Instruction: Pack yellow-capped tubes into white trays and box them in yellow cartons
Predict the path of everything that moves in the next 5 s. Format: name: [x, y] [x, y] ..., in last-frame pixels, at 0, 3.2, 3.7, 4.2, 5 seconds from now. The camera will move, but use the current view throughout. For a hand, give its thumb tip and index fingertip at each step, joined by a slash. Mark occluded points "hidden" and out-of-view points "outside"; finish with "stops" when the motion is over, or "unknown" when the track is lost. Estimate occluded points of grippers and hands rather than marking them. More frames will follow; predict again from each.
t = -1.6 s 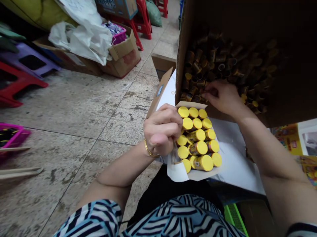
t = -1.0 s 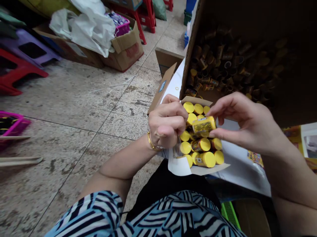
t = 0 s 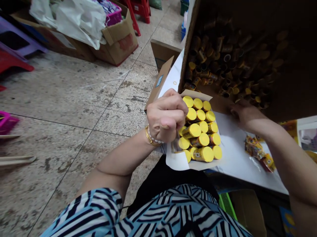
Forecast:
yellow windowed carton of tubes: [196, 132] [197, 148] [200, 146] [204, 153] [208, 147]
left hand: [166, 128]/[177, 130] [191, 172]/[164, 138] [155, 147]/[148, 120] [167, 163]/[178, 141] [186, 139]/[185, 110]

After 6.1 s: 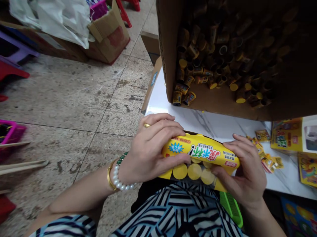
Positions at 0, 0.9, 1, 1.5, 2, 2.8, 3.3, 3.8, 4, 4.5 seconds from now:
left hand: [190, 160]/[184, 136] [191, 146]/[188, 133] [191, 144]/[193, 132] [195, 146]/[200, 137] [195, 143]/[199, 138] [194, 144]/[199, 137] [183, 142]/[181, 123] [182, 143]/[177, 130] [182, 143]/[179, 133] [184, 137]/[185, 131]
right hand: [213, 165]/[225, 144] [222, 155]/[221, 144] [219, 154]/[217, 140] [215, 148]/[210, 136] [223, 151]/[226, 140] [226, 152]/[226, 144] [227, 148]/[224, 145] [226, 149]/[223, 145] [226, 148]/[224, 146] [226, 147]/[225, 143]

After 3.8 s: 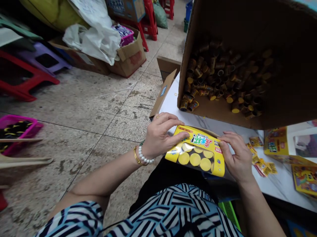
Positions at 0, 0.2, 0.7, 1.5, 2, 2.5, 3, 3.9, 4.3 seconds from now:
yellow windowed carton of tubes: [197, 150] [197, 151] [197, 149] [197, 149] [197, 150] [173, 145] [159, 125] [136, 139] [115, 118]
left hand: [187, 135]/[184, 125] [187, 135]/[186, 127] [189, 130]/[190, 127] [196, 132]/[197, 134] [188, 127]/[189, 122] unknown
right hand: [221, 144]/[219, 141] [221, 144]/[220, 141] [221, 143]/[221, 139] [219, 136]/[222, 140] [221, 138]/[218, 137] [198, 146]/[195, 140] [196, 151]/[195, 137] [153, 170]/[157, 130] [182, 148]/[177, 138]

